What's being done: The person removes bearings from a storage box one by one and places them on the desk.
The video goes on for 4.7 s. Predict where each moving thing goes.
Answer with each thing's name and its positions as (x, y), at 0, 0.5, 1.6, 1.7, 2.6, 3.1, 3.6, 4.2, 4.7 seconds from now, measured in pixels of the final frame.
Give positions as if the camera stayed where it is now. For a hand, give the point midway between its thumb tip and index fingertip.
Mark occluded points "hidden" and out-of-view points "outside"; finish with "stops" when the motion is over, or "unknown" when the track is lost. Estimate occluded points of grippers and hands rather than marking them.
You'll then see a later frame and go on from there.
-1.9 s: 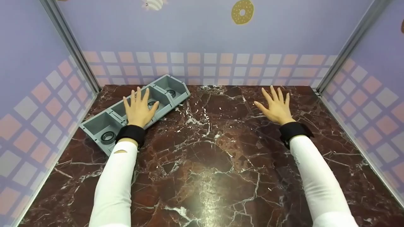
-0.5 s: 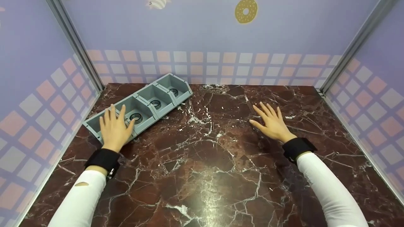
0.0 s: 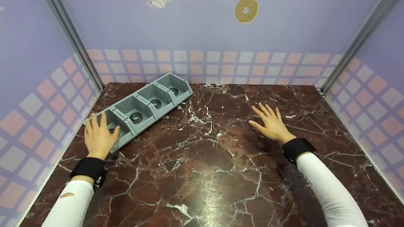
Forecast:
gray four-compartment storage box: (139, 112) (139, 112) (139, 112) (139, 112) (139, 111) (139, 112) (139, 112) (141, 113) (147, 114)
black ring bearing: (174, 91) (174, 91) (174, 91) (174, 91) (174, 91) (174, 91) (174, 92) (178, 94) (184, 97)
left hand: (109, 118) (100, 121) (95, 130) (96, 130) (105, 139) (103, 137) (102, 138) (102, 136) (105, 138)

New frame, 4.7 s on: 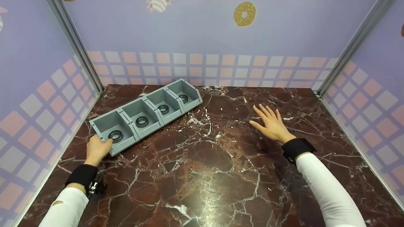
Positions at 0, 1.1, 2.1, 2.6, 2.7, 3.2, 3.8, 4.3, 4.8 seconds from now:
gray four-compartment storage box: (147, 116) (162, 118) (179, 122) (187, 123) (189, 124) (196, 126) (203, 126) (206, 127) (209, 127)
black ring bearing: (183, 99) (198, 104) (216, 111) (224, 114) (226, 115) (233, 119) (240, 122) (243, 123) (247, 126)
left hand: (105, 139) (116, 137) (132, 135) (138, 134) (139, 134) (145, 132) (150, 131) (154, 131) (157, 128)

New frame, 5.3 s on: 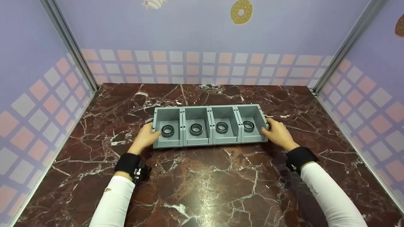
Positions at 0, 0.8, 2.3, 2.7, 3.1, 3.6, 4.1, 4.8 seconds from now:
gray four-compartment storage box: (210, 126) (214, 127) (219, 129) stops
black ring bearing: (248, 126) (253, 129) (258, 132) stops
left hand: (156, 124) (162, 124) stops
right hand: (261, 122) (266, 126) (271, 129) (271, 129) (270, 128) (271, 128) (270, 126) (268, 124)

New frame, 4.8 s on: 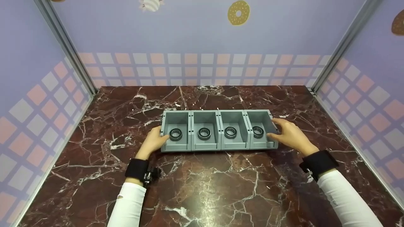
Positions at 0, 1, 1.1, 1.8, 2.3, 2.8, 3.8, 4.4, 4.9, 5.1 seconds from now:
right hand: (268, 124) (252, 126) stops

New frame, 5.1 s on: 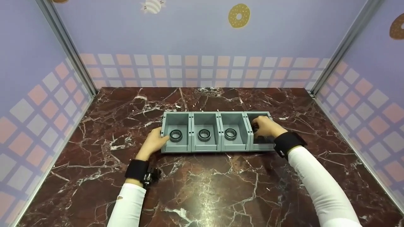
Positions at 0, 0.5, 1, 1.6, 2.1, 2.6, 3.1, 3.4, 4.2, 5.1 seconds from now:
black ring bearing: (256, 126) (257, 126) (260, 124) (261, 123) (264, 123) (266, 126) (269, 128) (270, 130) (272, 136) (273, 148)
right hand: (252, 130) (253, 125) (254, 124) (255, 123) (257, 124) (259, 126) (261, 128) (263, 130) (265, 136) (266, 148)

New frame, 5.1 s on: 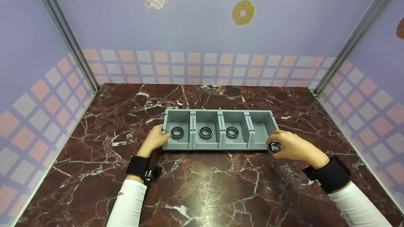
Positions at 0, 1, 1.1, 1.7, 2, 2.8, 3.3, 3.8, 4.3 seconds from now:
black ring bearing: (275, 148) (274, 161) (274, 162) (274, 168) (273, 172) (271, 176) stops
right hand: (267, 147) (266, 160) (266, 161) (265, 168) (264, 172) (263, 176) stops

